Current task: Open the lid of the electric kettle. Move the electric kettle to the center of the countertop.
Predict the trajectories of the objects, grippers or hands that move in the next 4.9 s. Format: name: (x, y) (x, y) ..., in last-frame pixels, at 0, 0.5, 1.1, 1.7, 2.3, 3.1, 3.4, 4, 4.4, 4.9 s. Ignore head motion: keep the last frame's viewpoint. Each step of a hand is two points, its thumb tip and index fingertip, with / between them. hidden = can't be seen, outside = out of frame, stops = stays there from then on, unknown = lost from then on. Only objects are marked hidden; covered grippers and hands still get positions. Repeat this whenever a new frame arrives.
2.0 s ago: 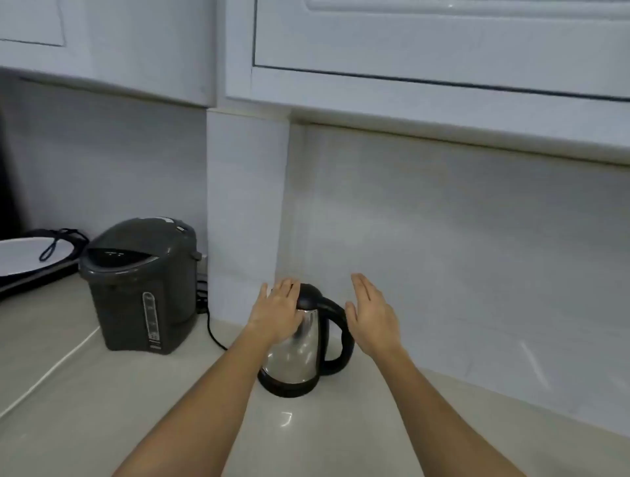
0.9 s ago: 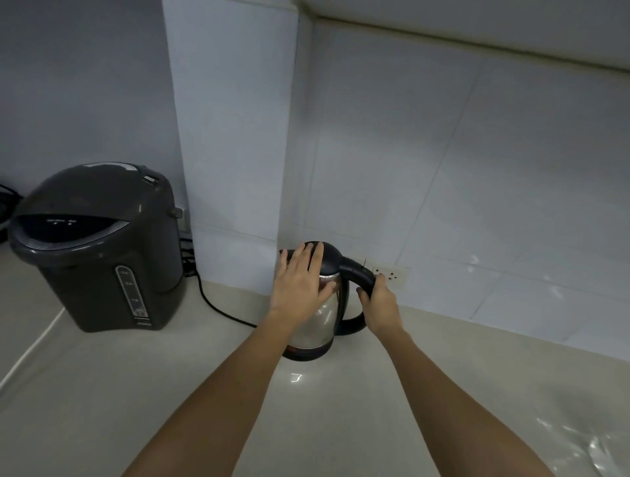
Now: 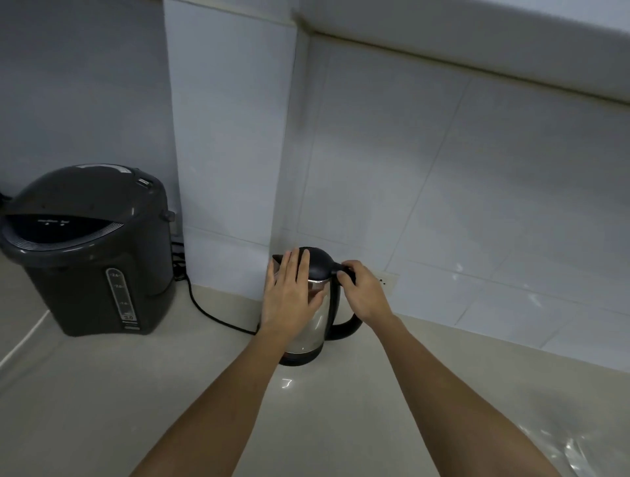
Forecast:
stainless steel electric kettle: (305, 308) (297, 306) (297, 304) (302, 305) (305, 306) (347, 292) (412, 336) (462, 417) (459, 418) (456, 419)
left hand: (322, 288)/(302, 252) (315, 309)/(275, 277) (315, 309)/(275, 279) (318, 312)/(276, 279) (317, 323)/(267, 280) (366, 318)/(316, 265) (442, 371)/(380, 310) (502, 462)/(424, 384) (489, 464)/(418, 387) (499, 473)/(484, 424)
right hand: (340, 270)/(338, 267) (306, 252)/(330, 259) (310, 251)/(325, 268) (375, 256)/(352, 263) (358, 312)/(364, 297) (402, 299)/(404, 295) (471, 343)/(471, 339) (523, 427)/(521, 420) (523, 434)/(522, 425) (614, 455)/(599, 425)

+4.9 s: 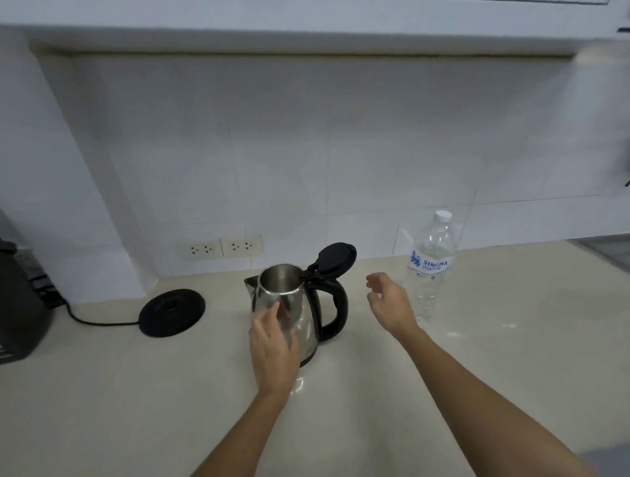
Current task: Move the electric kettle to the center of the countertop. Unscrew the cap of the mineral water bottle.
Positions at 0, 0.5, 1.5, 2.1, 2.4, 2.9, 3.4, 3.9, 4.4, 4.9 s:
clear plastic water bottle: (428, 269) (428, 269) (424, 273) (400, 322) (301, 361) (170, 398) (172, 392) (173, 391) (170, 389) (166, 384)
white bottle cap: (443, 215) (443, 216) (444, 216) (412, 245) (297, 286) (124, 329) (117, 334) (111, 339) (232, 362) (301, 415)
left hand: (295, 333)/(279, 306) (384, 312)/(381, 284) (442, 285)/(408, 269) (423, 342)/(379, 312) (324, 383)/(280, 338) (195, 411)/(144, 396) (191, 413)/(141, 392) (193, 413)/(141, 392) (206, 407)/(136, 387) (198, 400)/(141, 387)
right hand: (373, 294)/(368, 279) (437, 227)/(435, 217) (427, 221)/(437, 222) (395, 250)/(410, 252) (284, 292)/(304, 289) (125, 333)/(149, 325) (103, 322)/(146, 313) (147, 322)/(123, 328) (243, 361)/(231, 347) (305, 414)/(301, 402)

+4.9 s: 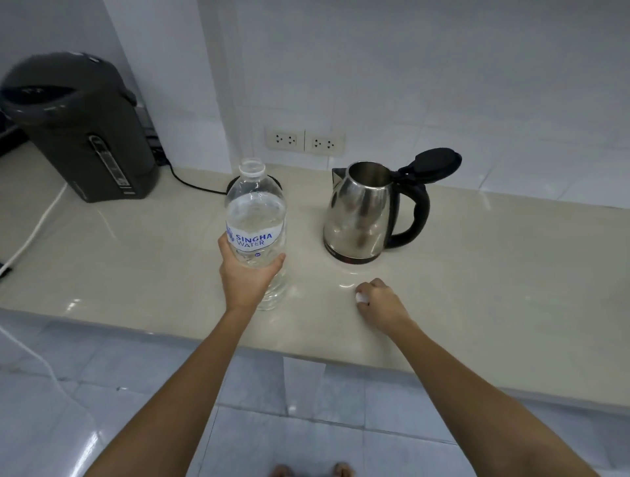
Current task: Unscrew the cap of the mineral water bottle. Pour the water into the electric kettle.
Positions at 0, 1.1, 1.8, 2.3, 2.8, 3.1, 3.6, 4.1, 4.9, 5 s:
clear plastic water bottle: (257, 239) (277, 170) (278, 172) (277, 169) (271, 168) stops
left hand: (284, 256)/(241, 233) (276, 188)/(277, 150) (272, 185)/(282, 150) (269, 183)/(280, 147) (265, 184)/(278, 145) stops
right hand: (362, 298)/(359, 290) (419, 196)/(434, 159) (422, 196)/(435, 159) (422, 197)/(435, 159) stops

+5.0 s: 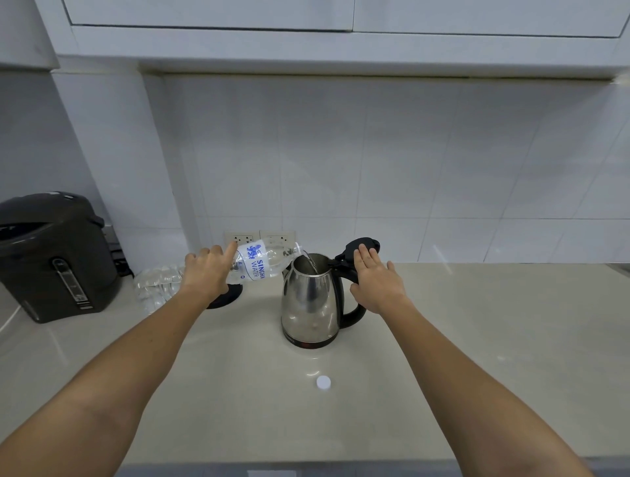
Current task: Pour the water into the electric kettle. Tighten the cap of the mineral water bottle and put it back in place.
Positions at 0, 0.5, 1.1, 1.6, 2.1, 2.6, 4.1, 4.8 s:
clear plastic water bottle: (219, 269) (217, 269) (219, 270) (237, 278) (237, 303) (247, 324) stops
white bottle cap: (323, 383) (323, 383) (323, 383) (323, 383) (323, 383) (323, 383) (232, 255) hidden
left hand: (216, 284)/(226, 249) (215, 284)/(225, 249) (217, 285)/(225, 251) (241, 294)/(228, 260) (260, 309)/(222, 291) (269, 337)/(231, 311) (269, 342)/(229, 315) (268, 343)/(231, 316)
right hand: (356, 280)/(358, 248) (355, 280)/(358, 248) (356, 280)/(359, 248) (354, 281)/(358, 248) (348, 284)/(353, 253) (329, 328)/(322, 309) (240, 258)/(236, 256) (227, 261)/(244, 254)

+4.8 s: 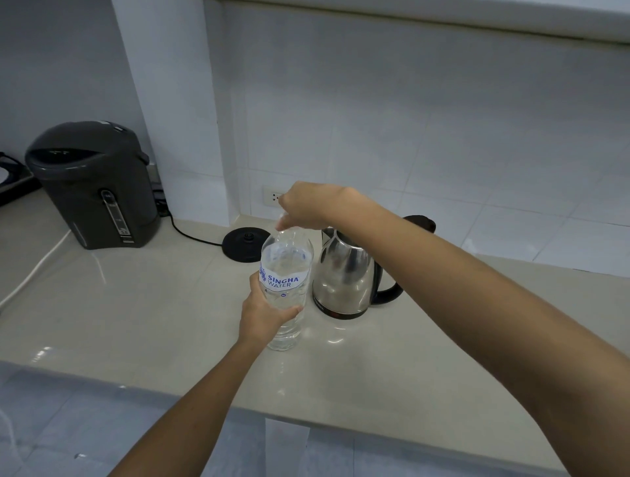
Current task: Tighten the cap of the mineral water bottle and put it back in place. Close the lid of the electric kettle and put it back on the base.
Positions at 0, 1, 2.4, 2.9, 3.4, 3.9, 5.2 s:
clear plastic water bottle: (285, 285) (285, 284) (521, 268) (519, 267) (526, 266) stops
white bottle cap: hidden (292, 220) (568, 212) stops
left hand: (303, 308)/(269, 275) (286, 337)/(272, 301) (513, 307)/(491, 284) (502, 301)/(490, 280) (428, 285)/(432, 267) (346, 290)/(328, 249) (344, 289)/(326, 248)
right hand: (277, 220)/(294, 214) (261, 275)/(289, 224) (536, 245)/(564, 216) (528, 248)/(560, 218) (500, 256)/(533, 249) (415, 236)/(413, 227) (353, 225)/(349, 215)

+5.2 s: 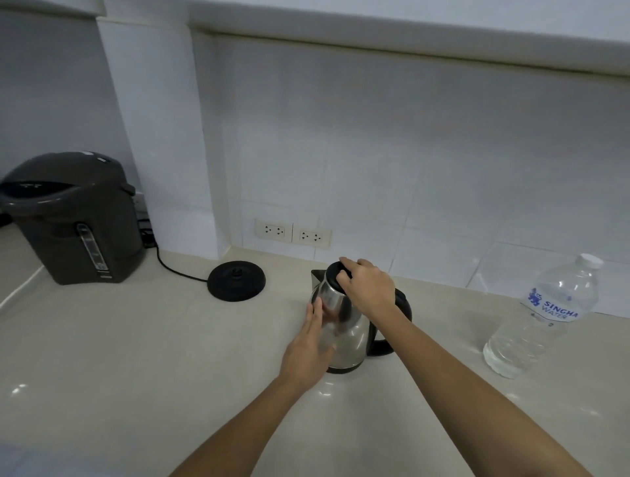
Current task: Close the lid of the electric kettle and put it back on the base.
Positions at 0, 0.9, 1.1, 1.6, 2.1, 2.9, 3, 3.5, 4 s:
stainless steel electric kettle: (343, 319) (341, 316) (340, 315) (313, 263) (243, 237) (240, 251) stops
left hand: (334, 343)/(314, 296) (358, 341)/(304, 298) (357, 341)/(319, 303) (328, 285)/(291, 256) (248, 252)/(224, 228) (244, 264)/(214, 240) (243, 266)/(213, 242) (237, 261)/(215, 243) (239, 264)/(209, 242)
right hand: (345, 269)/(341, 256) (392, 317)/(393, 309) (388, 315)/(393, 313) (360, 256)/(365, 253) (278, 235)/(280, 227) (274, 248)/(272, 234) (273, 251)/(272, 236) (269, 248)/(271, 236) (279, 231)/(273, 234)

